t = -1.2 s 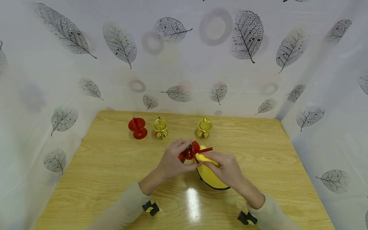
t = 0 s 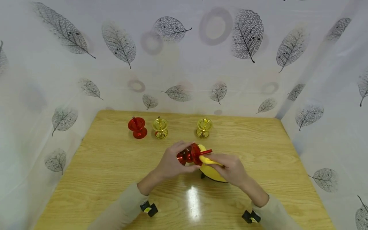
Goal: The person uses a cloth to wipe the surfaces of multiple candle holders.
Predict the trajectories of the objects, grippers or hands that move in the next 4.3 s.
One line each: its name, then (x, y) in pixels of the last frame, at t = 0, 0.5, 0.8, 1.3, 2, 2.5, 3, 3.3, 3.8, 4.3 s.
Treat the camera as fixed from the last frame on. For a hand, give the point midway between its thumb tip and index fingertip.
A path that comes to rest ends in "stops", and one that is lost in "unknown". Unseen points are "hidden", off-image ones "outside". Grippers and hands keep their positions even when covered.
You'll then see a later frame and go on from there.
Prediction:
yellow cloth with black trim: (211, 166) (218, 169) (215, 167) (207, 154) (207, 159) (206, 156) (205, 159) (205, 157) (214, 171) (214, 169)
left hand: (197, 157) (200, 162) (200, 162) (200, 163) (200, 161) (200, 161) (198, 162) (199, 164) (197, 160) (194, 156)
right hand: (206, 162) (211, 152) (203, 158) (203, 163) (201, 159) (199, 158) (199, 163) (200, 168) (204, 158) (211, 152)

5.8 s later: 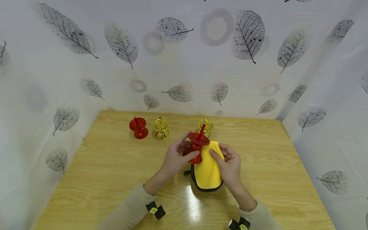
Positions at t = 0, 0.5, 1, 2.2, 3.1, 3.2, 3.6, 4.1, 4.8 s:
left hand: (195, 142) (193, 141) (192, 141) (196, 141) (195, 140) (195, 141) (196, 146) (198, 146) (194, 151)

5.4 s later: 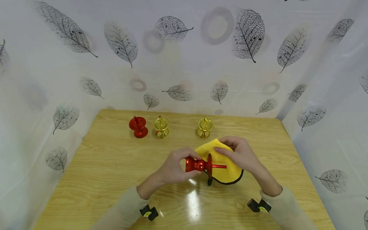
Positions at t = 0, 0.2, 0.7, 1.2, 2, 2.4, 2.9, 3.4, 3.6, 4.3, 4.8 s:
yellow cloth with black trim: (220, 162) (220, 162) (214, 157) (207, 159) (205, 158) (206, 159) (222, 165) (210, 158) (209, 158) (219, 173) (214, 158)
right hand: (215, 148) (212, 150) (211, 155) (209, 162) (206, 162) (207, 164) (205, 160) (204, 164) (205, 164) (208, 153) (208, 159)

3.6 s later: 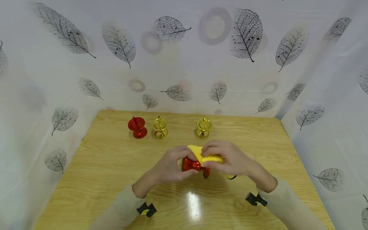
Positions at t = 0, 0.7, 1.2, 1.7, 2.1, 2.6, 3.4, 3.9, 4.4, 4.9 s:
red candle holder: (197, 166) (201, 166) (201, 165) (195, 161) (198, 164) (193, 159) (201, 165) (197, 151) (190, 138) (192, 141)
yellow cloth with black trim: (208, 158) (218, 173) (213, 158) (202, 152) (217, 163) (204, 147) (218, 174) (213, 174) (203, 167) (204, 166)
left hand: (197, 168) (197, 169) (198, 167) (196, 164) (196, 168) (195, 162) (197, 168) (195, 154) (189, 141) (191, 143)
right hand: (203, 164) (207, 153) (206, 158) (203, 166) (203, 156) (202, 169) (208, 152) (211, 148) stops

